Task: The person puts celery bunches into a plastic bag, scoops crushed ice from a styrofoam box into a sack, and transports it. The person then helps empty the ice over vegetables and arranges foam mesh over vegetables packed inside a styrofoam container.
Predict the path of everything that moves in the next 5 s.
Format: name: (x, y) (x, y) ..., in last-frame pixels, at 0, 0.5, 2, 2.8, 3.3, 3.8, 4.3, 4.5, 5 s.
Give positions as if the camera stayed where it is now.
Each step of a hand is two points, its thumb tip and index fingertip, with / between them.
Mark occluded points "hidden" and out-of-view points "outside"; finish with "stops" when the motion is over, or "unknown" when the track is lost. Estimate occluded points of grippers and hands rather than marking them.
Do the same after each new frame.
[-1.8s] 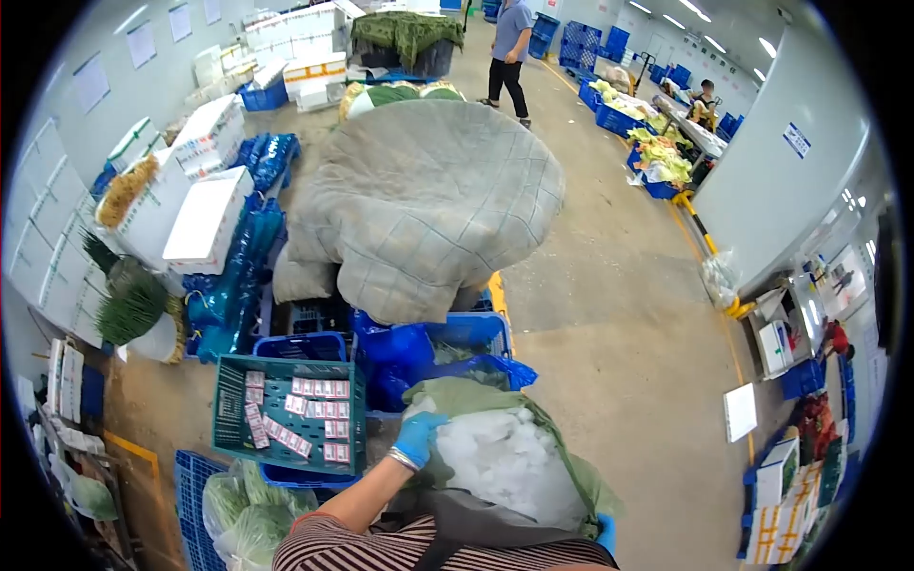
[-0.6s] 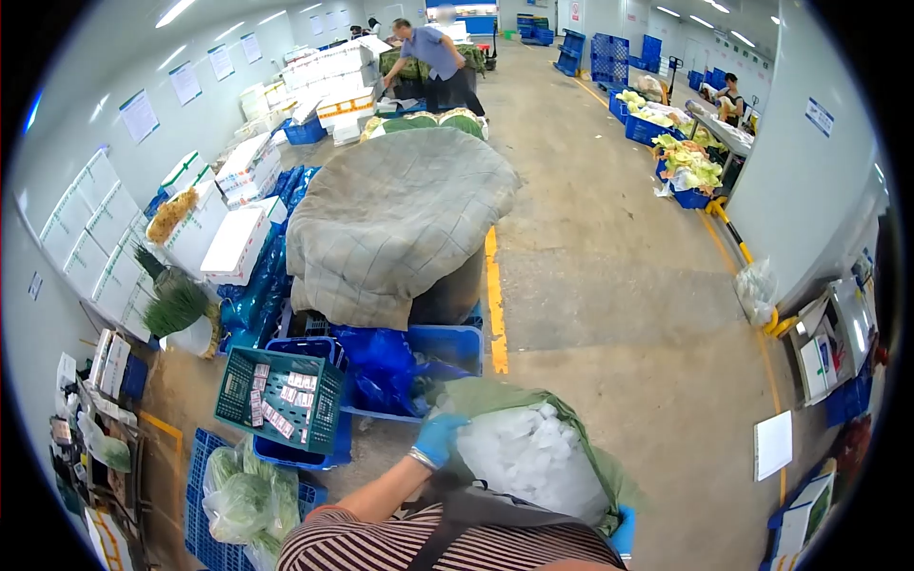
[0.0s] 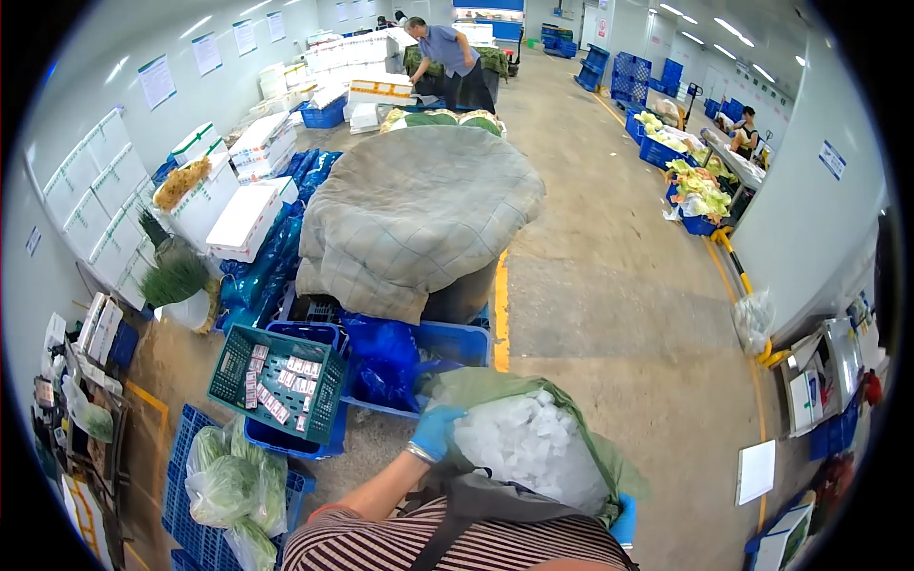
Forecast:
green woven sack of crushed ice: (526, 440) (493, 427) (451, 413) (450, 400) (578, 376) (653, 327) (638, 230) (634, 208) (616, 176)
left hand: (462, 411)/(457, 411) (432, 402)/(429, 402) (400, 384)/(397, 385) (397, 373)/(392, 374) (516, 352)/(516, 351) (606, 299)/(604, 298) (601, 211)/(597, 209) (597, 193)/(595, 192) (586, 171)/(585, 170)
right hand: (624, 494)/(612, 494) (600, 488)/(586, 482) (564, 484)/(554, 481) (557, 462)/(543, 459) (654, 428)/(642, 427) (704, 377)/(697, 375) (690, 264)/(685, 265) (682, 237)/(680, 238) (660, 185)/(657, 187)

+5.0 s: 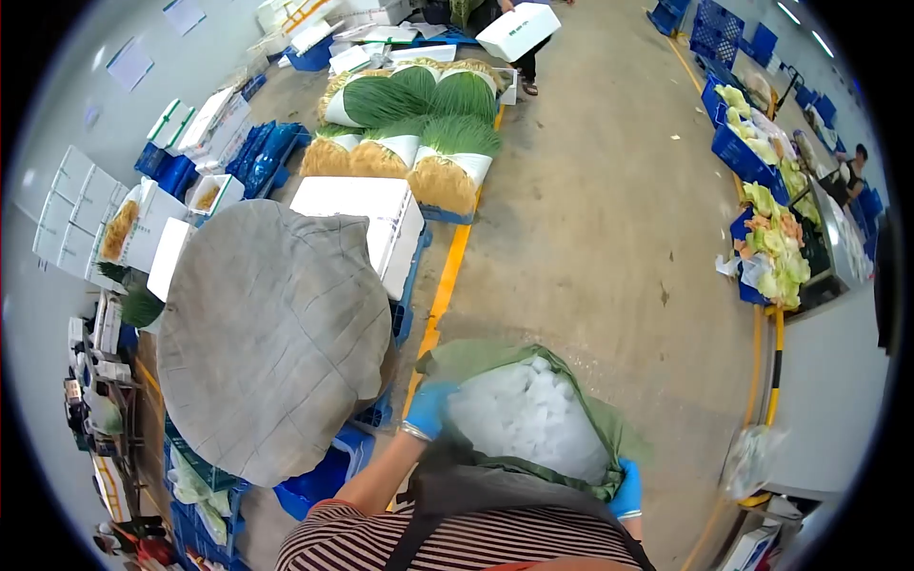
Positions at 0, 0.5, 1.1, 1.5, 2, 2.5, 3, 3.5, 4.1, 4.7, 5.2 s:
green woven sack of crushed ice: (526, 414) (487, 331) (529, 239) (506, 251) (452, 292) (459, 286) (452, 275) (459, 269) (473, 260) (503, 265) (517, 275)
left hand: (454, 385)/(449, 385) (419, 298)/(413, 300) (463, 221)/(463, 221) (440, 247)/(441, 247) (403, 274)/(398, 276) (427, 264)/(426, 265) (426, 278)/(426, 280) (434, 273)/(435, 274) (449, 256)/(445, 256) (474, 257)/(464, 261) (477, 272)/(472, 275)
right hand: (623, 461)/(613, 460) (596, 395)/(582, 391) (632, 254)/(618, 259) (604, 256)/(596, 262) (557, 300)/(548, 309) (524, 284)/(518, 291) (467, 266)/(467, 267) (480, 254)/(479, 256) (521, 254)/(519, 259) (596, 255)/(586, 259) (630, 272)/(621, 278)

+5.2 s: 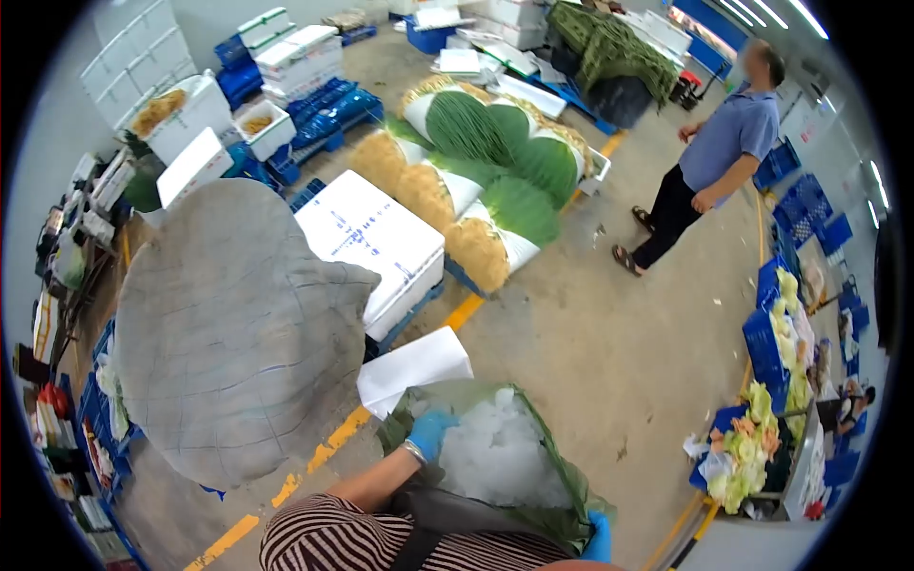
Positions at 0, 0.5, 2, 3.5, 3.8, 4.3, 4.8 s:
green woven sack of crushed ice: (493, 454) (497, 465) (467, 495) (362, 554) (375, 557) stops
left hand: (457, 420)/(451, 420) (438, 442)/(436, 442) (422, 466)/(421, 468) (315, 545)/(313, 546) (324, 544)/(322, 547) (330, 545)/(327, 548) (326, 536)/(323, 537)
right hand: (593, 514)/(583, 508) (604, 506)/(592, 505) (578, 530)/(570, 529) outside outside outside outside

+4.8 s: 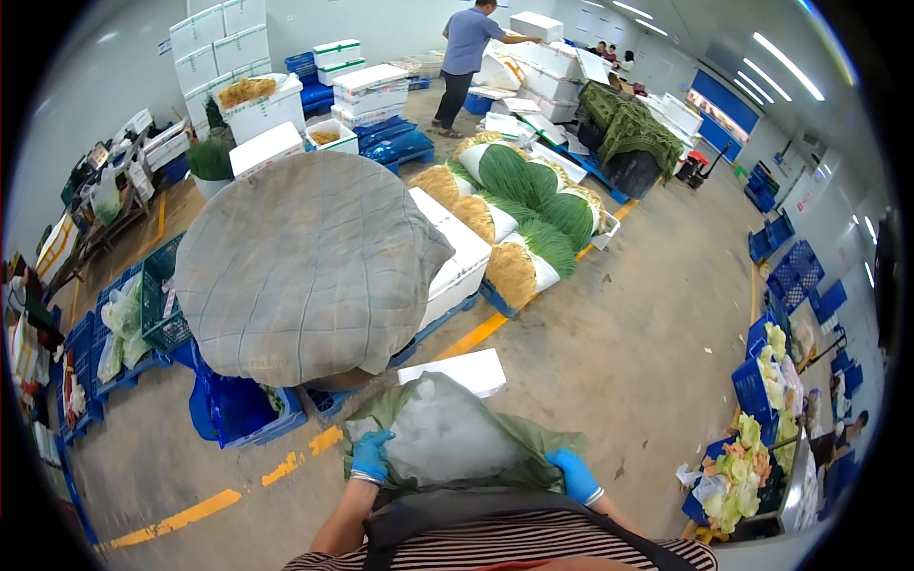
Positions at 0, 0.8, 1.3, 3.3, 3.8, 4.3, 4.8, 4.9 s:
green woven sack of crushed ice: (454, 435) (473, 444) (503, 439) (498, 460) (354, 493) (264, 522) (226, 569) (218, 565)
left hand: (389, 434)/(386, 435) (416, 422)/(417, 423) (440, 421)/(437, 420) (456, 445)/(456, 446) (322, 477)/(320, 481) (233, 503)/(230, 504) (214, 533)/(210, 534) (209, 532)/(205, 532)
right hand: (543, 480)/(544, 461) (546, 505)/(542, 498) (577, 492)/(573, 487) (599, 507)/(599, 502) (459, 513)/(452, 513) outside outside outside

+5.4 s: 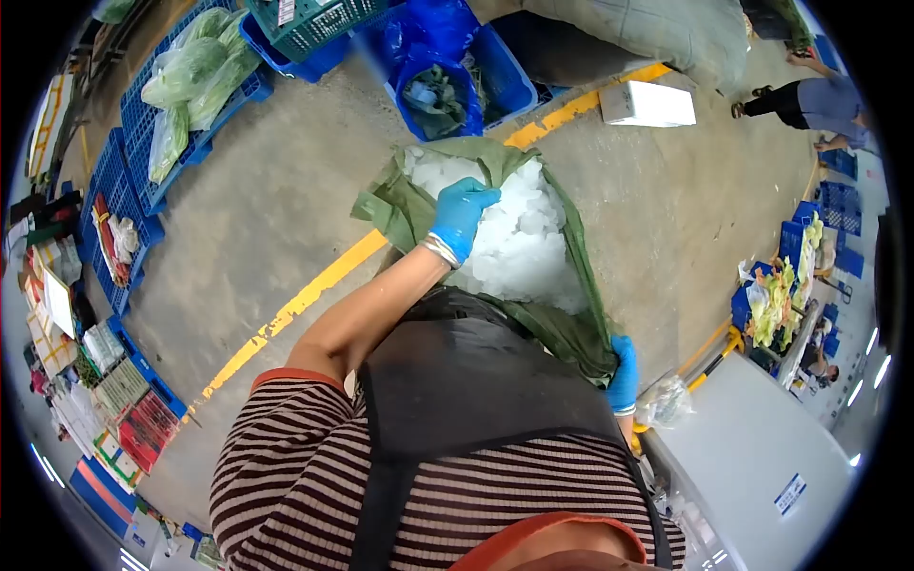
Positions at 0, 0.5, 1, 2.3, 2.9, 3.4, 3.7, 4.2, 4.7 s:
green woven sack of crushed ice: (507, 243) (444, 125) (401, 46) (248, 119) (229, 120) (266, 117) (304, 93) (347, 80) (381, 79)
left hand: (498, 195)/(493, 199) (407, 84)/(399, 87) (391, 16)/(385, 17) (285, 88)/(282, 87) (271, 84)/(267, 82) (317, 116)/(313, 113) (363, 123)/(364, 119) (408, 126)/(409, 126) (441, 86)/(442, 88)
right hand: (616, 340)/(611, 331) (550, 252)/(548, 252) (449, 152)/(445, 149) (194, 228)/(209, 217) (179, 236)/(192, 224) (180, 219)/(189, 210) (194, 170)/(201, 163) (248, 117)/(255, 107) (328, 85)/(334, 95)

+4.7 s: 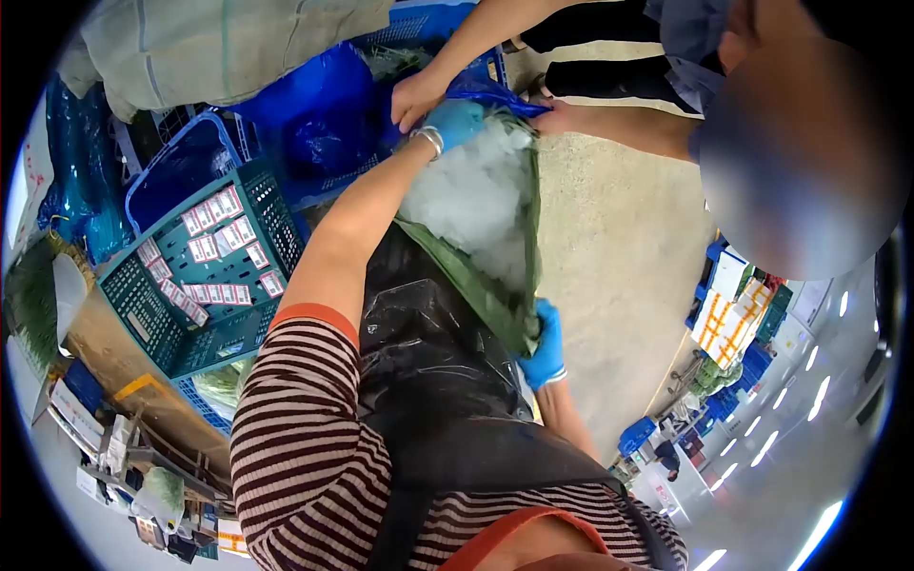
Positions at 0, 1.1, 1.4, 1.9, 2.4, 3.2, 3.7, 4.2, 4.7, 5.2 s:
green woven sack of crushed ice: (480, 214) (480, 192) (492, 195) (494, 176) (503, 169) (473, 182) (453, 167) (489, 174) (464, 135) (468, 119)
left hand: (478, 122)/(476, 120) (414, 146)/(416, 135) (462, 128)/(433, 118) (411, 139)/(420, 130) (412, 122)/(409, 115) (390, 149)/(378, 144) (463, 189)/(499, 189) (525, 198)/(522, 204) (359, 150)/(368, 144) (377, 94)/(377, 92)
right hand: (530, 315)/(530, 301) (576, 286)/(574, 287) (587, 253)/(569, 245) (636, 221)/(630, 228) (655, 188)/(635, 185) (632, 199)/(641, 174) (493, 286)/(510, 297) (563, 221)/(565, 204) (521, 137)/(530, 115) (531, 140)/(536, 126)

